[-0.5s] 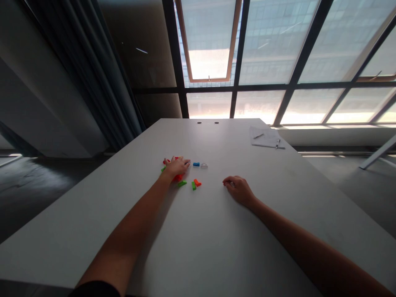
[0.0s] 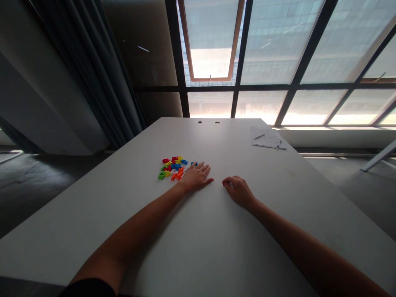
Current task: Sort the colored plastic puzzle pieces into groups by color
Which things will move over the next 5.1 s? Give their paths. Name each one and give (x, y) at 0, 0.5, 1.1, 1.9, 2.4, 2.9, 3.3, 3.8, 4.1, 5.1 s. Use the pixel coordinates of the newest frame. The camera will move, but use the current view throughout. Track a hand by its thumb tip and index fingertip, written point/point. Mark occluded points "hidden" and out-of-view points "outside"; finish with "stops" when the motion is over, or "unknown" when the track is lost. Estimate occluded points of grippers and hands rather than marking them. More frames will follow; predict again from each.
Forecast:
left hand: (213, 179)/(212, 170) (194, 170)/(197, 172) (221, 206)/(220, 180) (220, 209)/(219, 185) (220, 210)/(220, 185) (220, 211)/(221, 184) (208, 195)/(214, 194) (209, 199)/(203, 205) (205, 195)/(199, 200) (206, 195)/(199, 200)
right hand: (225, 184)/(221, 185) (226, 184)/(221, 185) (219, 199)/(222, 178) (219, 204)/(222, 181) (218, 203)/(220, 182) (218, 205)/(219, 183) (219, 211)/(218, 188) (219, 208)/(218, 186) (217, 201)/(218, 182) (218, 199)/(220, 181)

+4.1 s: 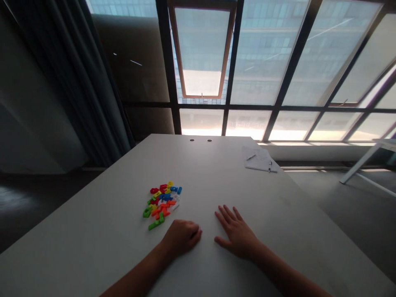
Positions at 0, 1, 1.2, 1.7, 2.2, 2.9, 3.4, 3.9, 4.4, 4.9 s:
pile of colorful plastic puzzle pieces: (162, 203) (162, 203) (162, 203) (162, 203) (162, 203) (162, 203) (165, 202) (171, 201) (207, 229) (206, 233)
left hand: (199, 232)/(191, 239) (200, 233)/(192, 239) (201, 234)/(192, 240) (201, 233)/(192, 240) (206, 233)/(207, 220) (206, 232)/(209, 215) (179, 195)/(178, 185) (185, 198)/(183, 186) (224, 240)/(225, 215) (185, 219)/(183, 204)
right hand: (212, 240)/(213, 213) (213, 238)/(215, 212) (213, 237)/(215, 214) (213, 236)/(215, 214) (214, 237)/(214, 212) (214, 235)/(214, 211) (214, 234)/(215, 211) (214, 234)/(215, 211) (226, 212)/(223, 200) (224, 215)/(220, 205)

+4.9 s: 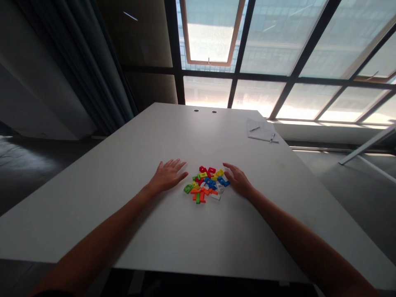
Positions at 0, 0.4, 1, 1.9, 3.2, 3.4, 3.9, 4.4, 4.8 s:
pile of colorful plastic puzzle pieces: (207, 184) (214, 186) stops
yellow plastic puzzle piece: (220, 172) (220, 172) (220, 172) (232, 171) (231, 161) (229, 152) (225, 141) stops
left hand: (189, 173)/(187, 163) (212, 185)/(211, 172) (203, 168)/(206, 168) (201, 172)/(203, 172) (190, 163)/(194, 161) stops
right hand: (223, 171)/(221, 165) (221, 174)/(218, 172) (229, 171)/(224, 170) (232, 172)/(230, 170) (233, 169)/(229, 161) (229, 162)/(227, 153) (222, 148)/(226, 137) (225, 166)/(220, 165) (210, 172)/(205, 171)

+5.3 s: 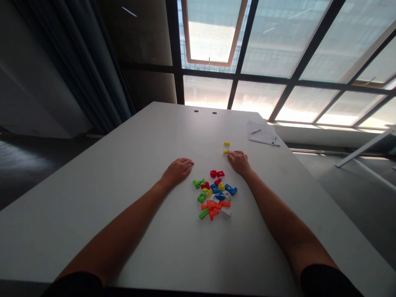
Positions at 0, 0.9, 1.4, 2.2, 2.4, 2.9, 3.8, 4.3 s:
yellow plastic puzzle piece: (226, 153) (231, 149) (233, 148) (228, 151) (229, 151) (227, 148) stops
red plastic puzzle piece: (220, 173) (220, 173) (220, 173) (220, 173) (220, 173) (220, 173) (220, 173) (221, 165)
right hand: (227, 156)/(224, 154) (232, 151)/(230, 147) (234, 149)/(233, 148) (230, 150)/(229, 150) (233, 148)/(231, 149) (229, 152)/(227, 147) (223, 165)/(219, 165) (223, 166)/(221, 168)

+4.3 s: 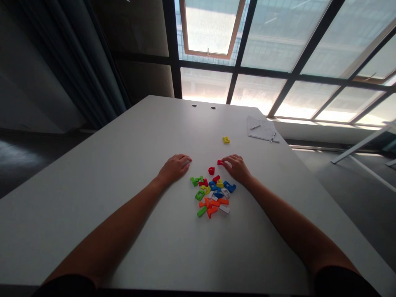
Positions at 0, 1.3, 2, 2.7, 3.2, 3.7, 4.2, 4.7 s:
red plastic puzzle piece: (220, 162) (205, 135) stops
rounded red plastic puzzle piece: (212, 171) (212, 171) (213, 154) (209, 143) (207, 139) stops
right hand: (222, 162)/(220, 164) (215, 163)/(212, 166) (213, 155)/(212, 154) (212, 146)/(206, 143) (209, 144)/(206, 139) (211, 145)/(208, 136) (223, 175)/(219, 175) (223, 169)/(217, 168)

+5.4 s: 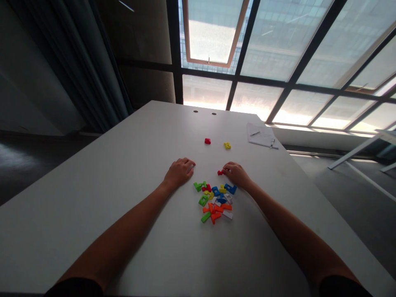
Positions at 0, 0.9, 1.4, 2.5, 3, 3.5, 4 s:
red plastic puzzle piece: (221, 172) (217, 154) (215, 144) (211, 139) stops
red plastic puzzle piece: (207, 188) (207, 188) (207, 188) (207, 188) (207, 188) (210, 189) (199, 155)
left hand: (191, 169)/(195, 167) (191, 169)/(195, 167) (192, 169)/(195, 167) (192, 169)/(196, 167) (199, 177)/(205, 176) (209, 186)/(210, 187) (198, 155)/(197, 155)
right hand: (223, 169)/(221, 172) (217, 158)/(218, 156) (216, 148)/(214, 145) (220, 156)/(215, 153) (226, 176)/(223, 176) stops

